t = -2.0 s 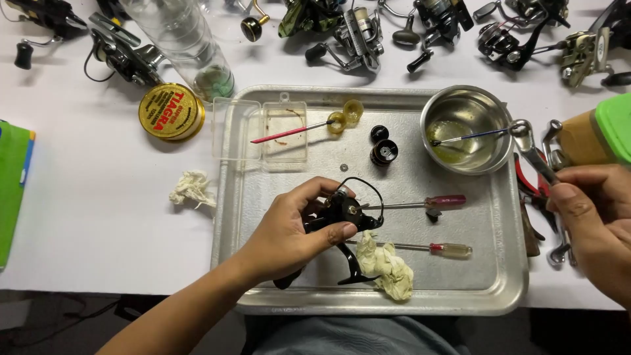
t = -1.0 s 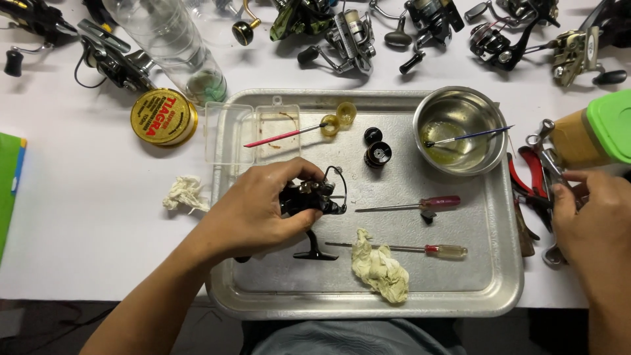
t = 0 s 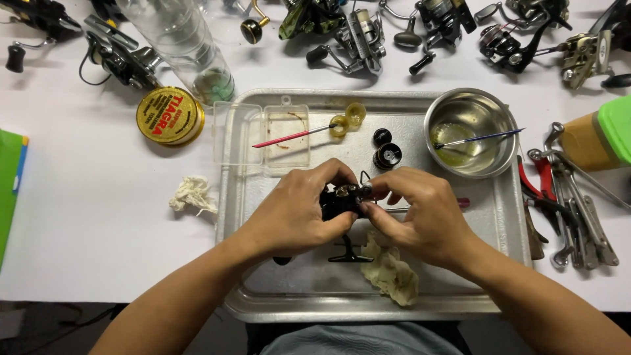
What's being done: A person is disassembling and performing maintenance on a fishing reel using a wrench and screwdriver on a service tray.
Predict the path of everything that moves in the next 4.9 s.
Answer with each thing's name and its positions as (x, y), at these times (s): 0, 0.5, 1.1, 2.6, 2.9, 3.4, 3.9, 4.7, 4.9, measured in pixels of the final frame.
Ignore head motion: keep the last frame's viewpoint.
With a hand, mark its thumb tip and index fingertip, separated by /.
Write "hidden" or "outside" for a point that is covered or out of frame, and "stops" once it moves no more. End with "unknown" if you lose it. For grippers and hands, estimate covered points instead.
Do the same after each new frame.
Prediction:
black fishing reel body with handle: (328, 207) (327, 210) (327, 208) (325, 206) (326, 206) (326, 205) (305, 193) (322, 207) (324, 207)
black reel rotor with bail wire: (350, 198) (348, 200) (348, 200) (347, 198) (347, 198) (346, 197) (328, 184) (355, 205) (361, 203)
small metal rotor nut: hidden hidden hidden hidden hidden (360, 203) (381, 177) hidden hidden
left hand: (351, 220)/(354, 191) (349, 220)/(350, 191) (347, 218)/(350, 189) (348, 220)/(351, 188) (347, 219)/(352, 189) (349, 219)/(352, 189) (327, 204)/(329, 170) (349, 217)/(350, 189) (350, 221)/(349, 187)
right hand: (363, 202)/(366, 192) (360, 205)/(365, 199) (360, 205)/(364, 196) (360, 200)/(366, 195) (361, 199)/(366, 195) (361, 200)/(367, 196) (381, 179)/(386, 174) (351, 226)/(342, 180) (359, 223)/(354, 184)

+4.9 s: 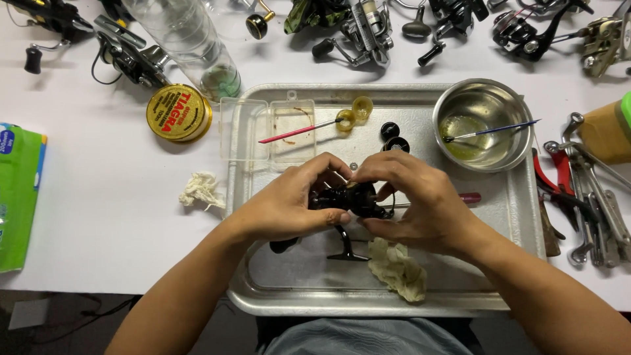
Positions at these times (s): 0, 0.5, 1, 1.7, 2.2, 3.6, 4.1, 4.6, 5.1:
black fishing reel body with handle: (326, 202) (331, 203) (332, 205) (359, 220) (381, 229) (379, 239) (378, 238) (380, 233) (378, 173)
black reel rotor with bail wire: (364, 198) (383, 169) (363, 175) (362, 168) stops
left hand: (352, 216)/(352, 182) (349, 218)/(348, 187) (350, 220)/(350, 189) (353, 209)/(353, 195) (358, 250)/(356, 231) (370, 248)/(371, 255) (372, 245)/(362, 266) (373, 246)/(378, 248) (368, 182)/(352, 191)
right hand: (363, 218)/(356, 178) (376, 188)/(379, 139) (354, 194)/(348, 144) (376, 286)/(360, 274) (403, 289)/(390, 290) (397, 238)/(400, 241) (402, 246)/(400, 244) (400, 237)/(404, 239) (392, 177)/(393, 177)

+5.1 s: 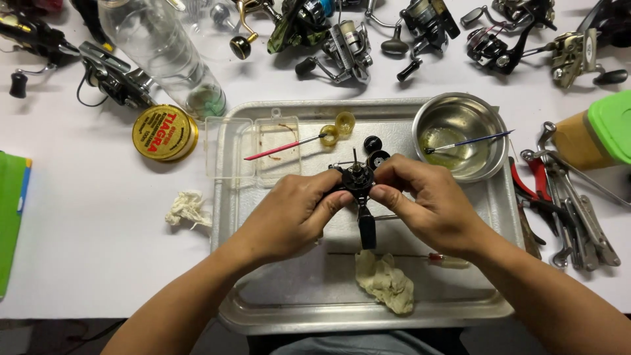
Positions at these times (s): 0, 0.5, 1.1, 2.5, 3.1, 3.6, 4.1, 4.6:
black fishing reel body with handle: (359, 187) (359, 193) (355, 193) (353, 198) stops
left hand: (349, 197)/(335, 205) (347, 199)/(343, 205) (342, 198)/(346, 209) (348, 204)/(332, 213) stops
right hand: (373, 190)/(374, 190) (373, 189)/(370, 191) (370, 198)/(367, 192) (367, 212)/(376, 193) (367, 213)/(378, 185) (369, 209)/(375, 185) (373, 200)/(375, 188) (370, 206)/(374, 188)

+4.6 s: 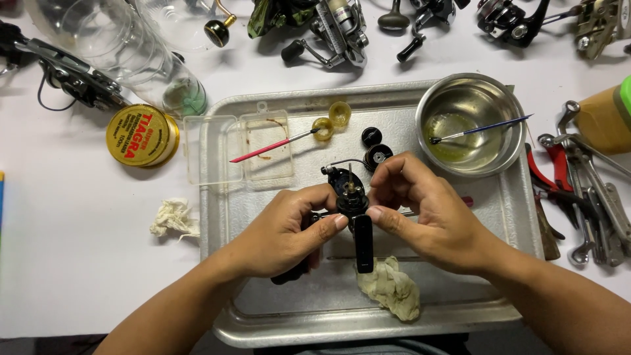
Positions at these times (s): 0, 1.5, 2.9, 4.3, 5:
black fishing reel body with handle: (353, 210) (353, 208) (352, 207) (350, 202) (346, 194)
left hand: (346, 220)/(337, 227) (346, 218)/(334, 227) (347, 219)/(334, 226) (342, 212)/(330, 215) (339, 205)/(326, 202)
right hand: (371, 213)/(375, 191) (369, 220)/(381, 189) (368, 211)/(380, 189) (368, 203)/(378, 184) (364, 197)/(370, 181)

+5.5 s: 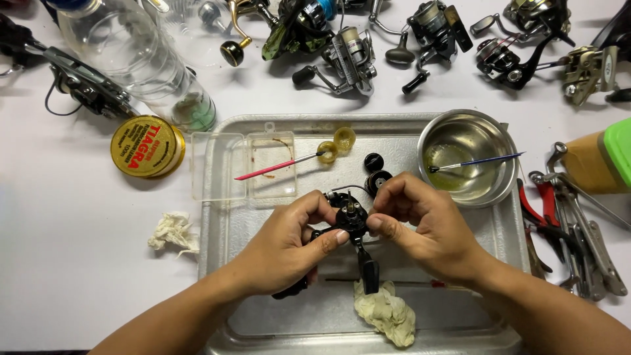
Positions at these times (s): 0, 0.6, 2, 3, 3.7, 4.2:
right hand: (369, 222)/(378, 212) (369, 236)/(384, 212) (371, 235)/(383, 212) (372, 230)/(379, 212) (367, 234)/(372, 215) (369, 235)/(381, 215)

